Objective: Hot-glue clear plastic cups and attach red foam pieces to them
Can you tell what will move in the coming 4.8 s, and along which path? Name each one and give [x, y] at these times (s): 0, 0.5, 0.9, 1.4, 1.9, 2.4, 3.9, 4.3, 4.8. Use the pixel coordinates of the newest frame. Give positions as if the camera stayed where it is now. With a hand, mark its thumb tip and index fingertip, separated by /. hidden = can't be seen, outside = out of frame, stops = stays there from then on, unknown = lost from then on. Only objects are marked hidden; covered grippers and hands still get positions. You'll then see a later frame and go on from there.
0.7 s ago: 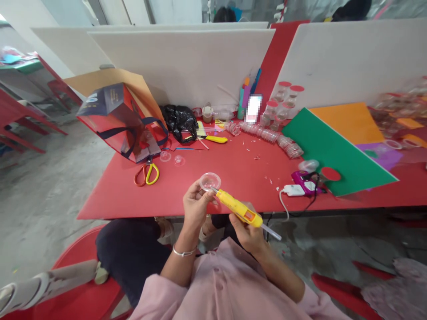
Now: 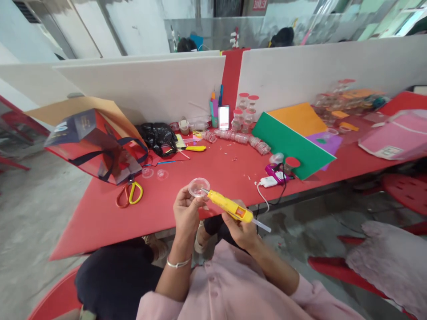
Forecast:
small clear plastic cup: [199, 188] [204, 192] [207, 182] [214, 174] [209, 176] [208, 177] [206, 180] stops
yellow hot glue gun: [230, 206] [233, 214] [238, 204] [239, 195] [238, 192] [233, 197] [233, 201] [234, 201] [234, 204]
left hand: [204, 195]/[196, 187] [211, 201]/[202, 191] [213, 190]/[204, 180] [218, 181]/[210, 174] [213, 182]/[205, 175] [212, 183]/[204, 176] [210, 187]/[201, 181] [209, 188]/[200, 183] [208, 189]/[197, 181]
right hand: [224, 212]/[223, 210] [233, 223]/[230, 215] [236, 211]/[234, 205] [237, 200]/[234, 195] [234, 199]/[231, 195] [232, 201]/[230, 197] [231, 205]/[230, 200] [231, 207]/[229, 202] [232, 208]/[229, 204]

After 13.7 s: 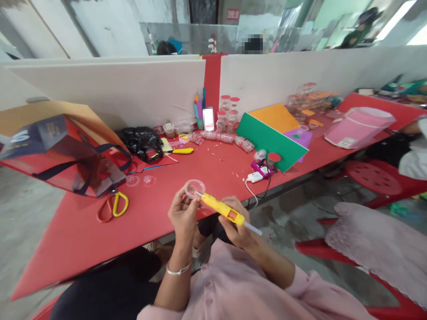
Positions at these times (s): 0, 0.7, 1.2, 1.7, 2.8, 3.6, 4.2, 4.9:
yellow hot glue gun: [223, 209] [223, 208] [226, 205] [224, 201] stops

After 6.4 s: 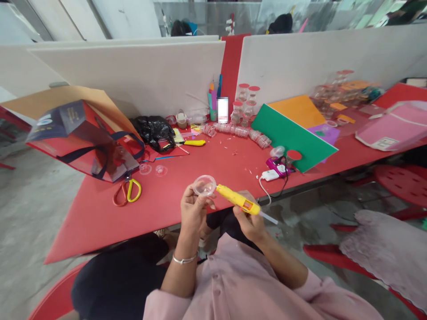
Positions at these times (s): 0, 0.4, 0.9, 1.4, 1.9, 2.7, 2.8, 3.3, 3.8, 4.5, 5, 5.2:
yellow hot glue gun: [238, 199] [240, 201] [237, 202] [238, 203] [234, 204] [234, 201] [232, 206] [235, 204] [239, 198] [240, 199] [241, 197] [239, 202]
right hand: [239, 203]/[236, 200] [239, 206]/[236, 202] [235, 207]/[231, 204] [235, 210]/[230, 206] [231, 210]/[228, 206] [230, 209]/[227, 205] [229, 211]/[226, 207] [232, 209]/[228, 207] [235, 207]/[231, 203] [237, 207]/[232, 204] [238, 205]/[233, 203] [237, 208]/[232, 207]

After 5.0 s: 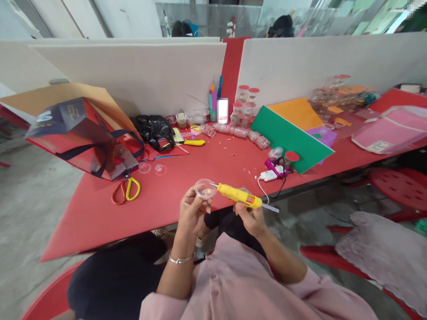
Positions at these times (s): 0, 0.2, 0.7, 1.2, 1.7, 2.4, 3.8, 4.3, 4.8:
small clear plastic cup: [206, 189] [204, 189] [205, 190] [203, 190] [203, 191] [203, 191] [200, 190] stops
yellow hot glue gun: [240, 196] [237, 201] [239, 199] [238, 203] [237, 205] [240, 205] [237, 204] [235, 204] [232, 207]
left hand: [201, 196]/[204, 187] [201, 195]/[203, 186] [200, 195]/[204, 187] [199, 196]/[201, 187] [201, 195]/[201, 188] [201, 196]/[200, 188] [201, 195]/[194, 188] [201, 194]/[191, 190] [203, 195]/[189, 194]
right hand: [237, 204]/[232, 202] [236, 207]/[231, 206] [236, 206]/[231, 203] [235, 210]/[230, 207] [234, 213]/[229, 210] [238, 213]/[232, 209] [236, 212]/[232, 216] [233, 211]/[229, 215] [228, 216]/[224, 211]

